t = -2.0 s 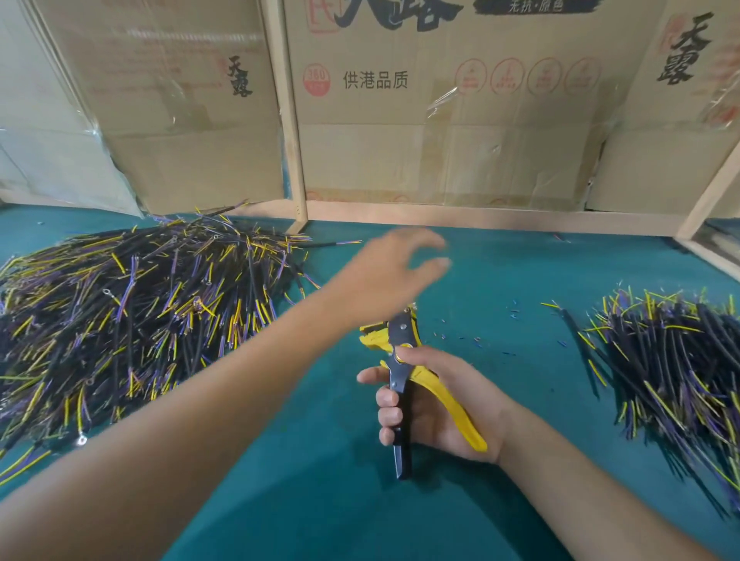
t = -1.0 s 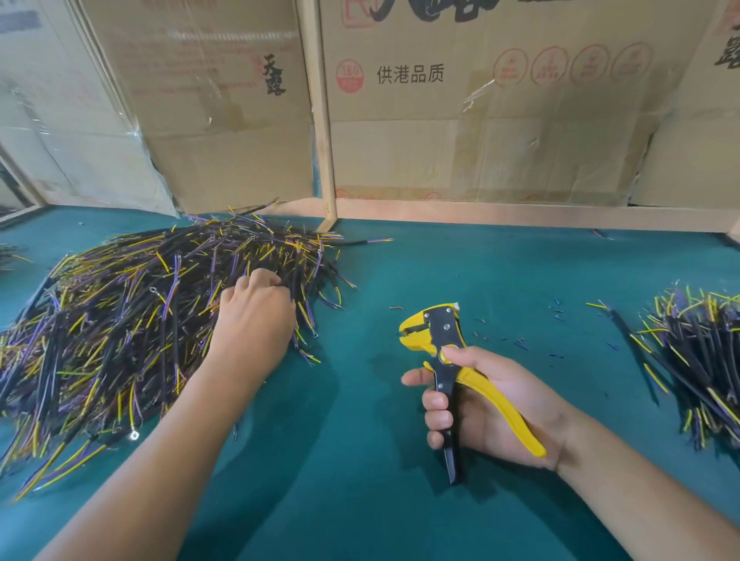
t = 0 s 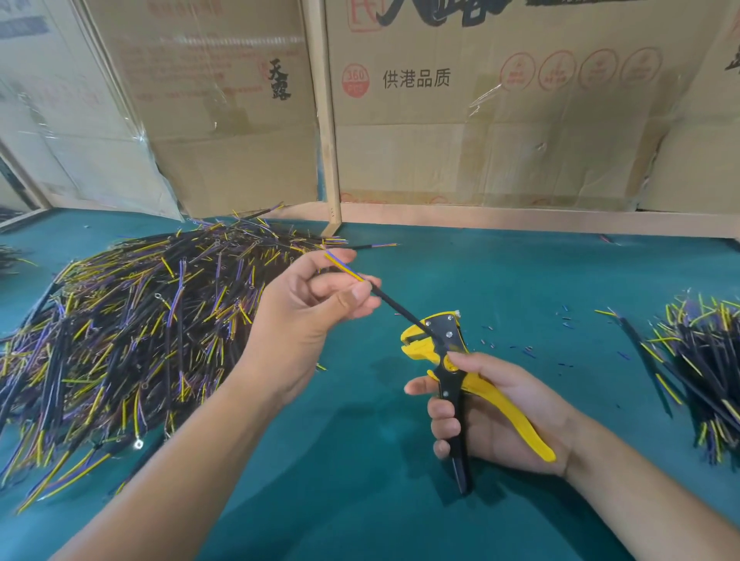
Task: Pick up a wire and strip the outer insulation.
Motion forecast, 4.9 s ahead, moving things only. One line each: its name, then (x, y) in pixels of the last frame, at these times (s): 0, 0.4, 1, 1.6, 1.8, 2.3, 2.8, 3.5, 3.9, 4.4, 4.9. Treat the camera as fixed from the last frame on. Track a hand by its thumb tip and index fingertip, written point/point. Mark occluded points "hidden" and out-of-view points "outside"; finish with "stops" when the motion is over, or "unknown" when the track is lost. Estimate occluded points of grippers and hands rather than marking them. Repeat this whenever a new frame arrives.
yellow and black wire stripper: (457, 375) (457, 375) (455, 378) (447, 379) (445, 379) (446, 381) (446, 382) (452, 382) (453, 382) (476, 362) (489, 351)
black cable with colored cores: (387, 300) (380, 295) (337, 331) (367, 349) (370, 348) (377, 353) (376, 352) (413, 367) (409, 366) (397, 367) (412, 366)
left hand: (363, 289)/(354, 260) (353, 273)/(354, 276) (314, 279)/(326, 278) (339, 300)/(350, 300) (344, 301)/(358, 304) (353, 307)/(364, 304) (349, 308)/(362, 304) (325, 309)/(323, 287) (385, 369)/(414, 337) (425, 376)/(424, 384) (434, 353)/(425, 368)
right hand: (442, 360)/(406, 396) (440, 359)/(406, 395) (438, 359)/(405, 396) (422, 392)/(408, 398) (417, 407)/(408, 399) (416, 409)/(407, 402) (416, 420)/(402, 405) (420, 419)/(413, 401) (421, 419)/(415, 402) (445, 391)/(432, 374) (446, 368)/(437, 351)

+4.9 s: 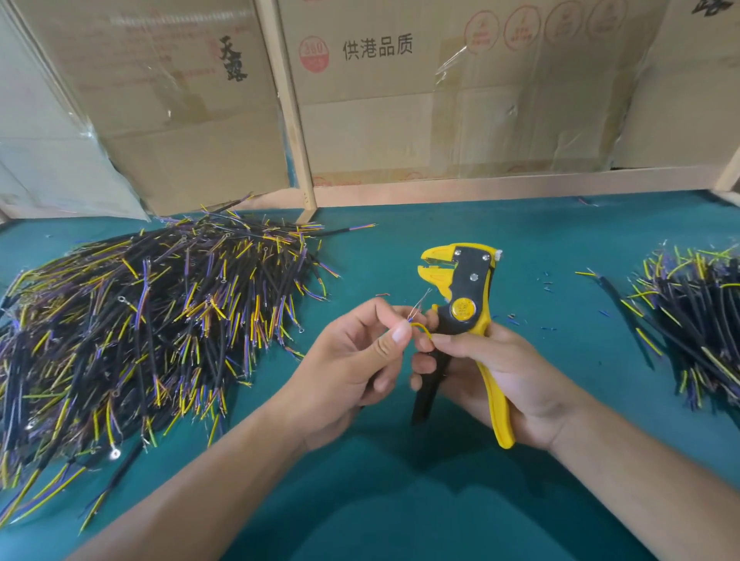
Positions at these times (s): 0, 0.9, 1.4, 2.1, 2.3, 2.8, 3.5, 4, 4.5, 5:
yellow and black wire stripper: (465, 320) (453, 325) (447, 326) (444, 338) (442, 342) (441, 349) (452, 340) (467, 321) (454, 331) (446, 341)
black cable with colored cores: (387, 344) (351, 313) (347, 310) (335, 312) (337, 314) (337, 316) (346, 319) (337, 307) (334, 310) (334, 313)
left hand: (408, 328)/(400, 345) (381, 299)/(380, 290) (371, 297)/(367, 291) (369, 297)/(363, 296) (373, 301)/(368, 299) (373, 299)/(371, 300) (378, 312)/(374, 297) (369, 299)/(363, 293) (362, 305)/(362, 305) (369, 307)/(361, 323)
right hand: (423, 342)/(413, 326) (423, 334)/(409, 338) (421, 337)/(403, 341) (417, 356)/(400, 356) (416, 363)/(398, 363) (415, 372)/(399, 375) (418, 340)/(401, 371) (434, 316)/(424, 348) (425, 336)/(389, 349) (420, 350)/(383, 356)

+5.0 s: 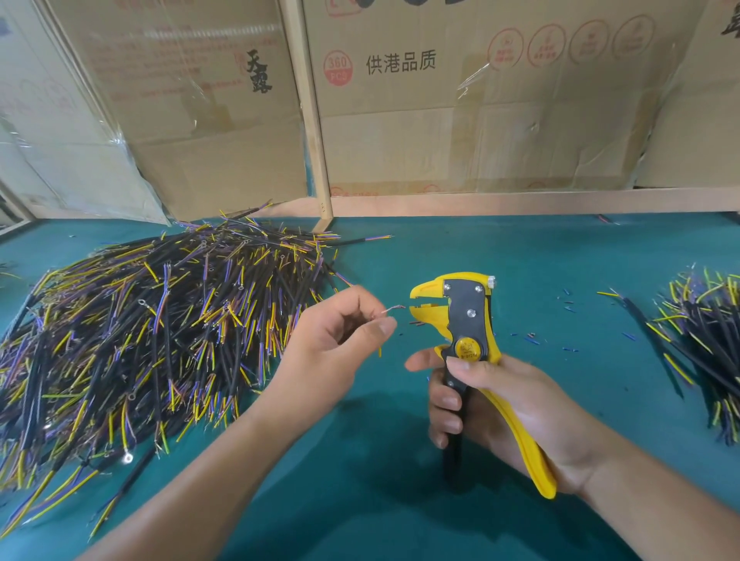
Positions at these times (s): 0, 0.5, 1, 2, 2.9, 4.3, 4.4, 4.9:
yellow and black wire stripper: (469, 360) (464, 376) (458, 383) (487, 342) (477, 346) (486, 378) (476, 349) (476, 348)
black cable with colored cores: (356, 326) (349, 330) (359, 336) (354, 332) (354, 332) (674, 352) stops
left hand: (392, 321)/(383, 337) (381, 330)/(365, 332) (386, 345)/(376, 339) (367, 345)/(371, 329) (385, 314)/(375, 351) (537, 272)/(544, 275) (422, 297)/(430, 294) (285, 319)/(284, 314)
right hand: (443, 369)/(403, 372) (444, 399)/(395, 399) (388, 384)/(345, 398) (466, 335)/(422, 346) (457, 336)/(420, 350) (448, 345)/(436, 360) (453, 339)/(424, 355) (454, 338)/(418, 353)

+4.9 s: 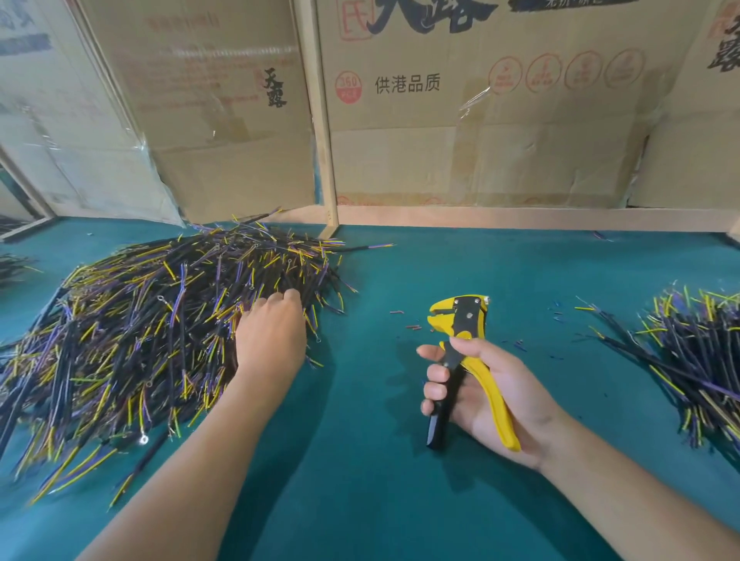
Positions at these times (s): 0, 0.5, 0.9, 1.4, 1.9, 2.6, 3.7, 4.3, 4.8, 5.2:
black cable with colored cores: hidden hidden hidden hidden (241, 284) (311, 276) (333, 320) (348, 326) (343, 363) (352, 324)
left hand: (291, 319)/(290, 314) (256, 321)/(241, 317) (280, 318)/(266, 287) (253, 279)/(249, 262) (235, 300)/(234, 288) (285, 272)/(277, 290) (325, 277)/(318, 288) (322, 300)/(318, 312) (358, 368)/(354, 359) (350, 304)/(350, 309)

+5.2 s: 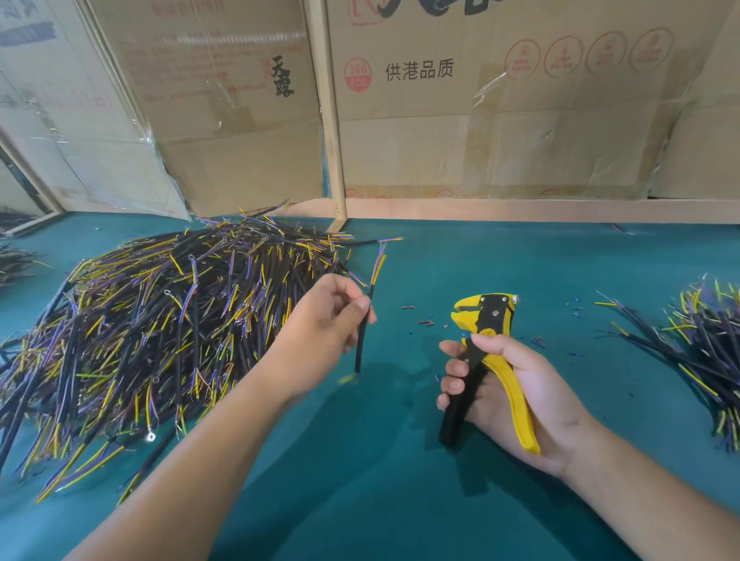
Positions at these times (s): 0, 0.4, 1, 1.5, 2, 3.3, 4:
yellow and black wire stripper: (488, 348) (486, 349) (487, 347) (485, 347) (485, 348) (486, 353) (474, 376)
black cable with colored cores: (364, 319) (378, 325) (380, 314) (377, 316) (381, 322) (358, 310) (359, 315)
left hand: (362, 298)/(362, 303) (374, 288)/(367, 281) (400, 300)/(408, 313) (397, 299)/(405, 310) (396, 312)/(397, 326) (381, 297)/(386, 331) (381, 315)/(366, 345)
right hand: (467, 336)/(433, 344) (464, 336)/(432, 346) (463, 335)/(432, 346) (461, 337)/(431, 347) (463, 339)/(432, 348) (453, 371)/(424, 362) (439, 395)/(416, 399)

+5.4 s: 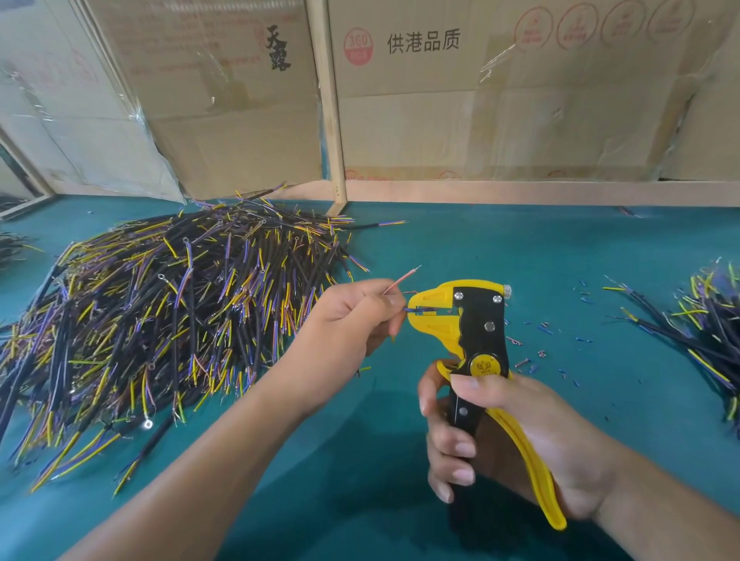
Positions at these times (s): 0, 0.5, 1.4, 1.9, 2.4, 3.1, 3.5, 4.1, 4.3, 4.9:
yellow and black wire stripper: (486, 377) (489, 372) (487, 360) (566, 314) (495, 360) (483, 364) (483, 363) (481, 363) (483, 363) (476, 374)
black cable with colored cores: (372, 310) (376, 305) (358, 302) (261, 264) (339, 298) (340, 308) (341, 300) (321, 280) (345, 285) (359, 324)
left hand: (395, 300)/(392, 336) (399, 288)/(393, 331) (389, 293)/(364, 332) (278, 249)/(268, 273) (377, 291)/(343, 322) (376, 305)/(349, 332) (380, 288)/(370, 318) (358, 267)/(342, 293) (360, 272)/(350, 311) (381, 324)/(357, 333)
right hand: (442, 387)/(422, 409) (444, 366)/(442, 412) (483, 362)/(466, 406) (535, 312)/(516, 340) (462, 366)/(439, 382) (451, 374)/(431, 389) (450, 373)/(431, 388) (448, 374)/(432, 390) (448, 375)/(430, 391) (443, 390)/(423, 403)

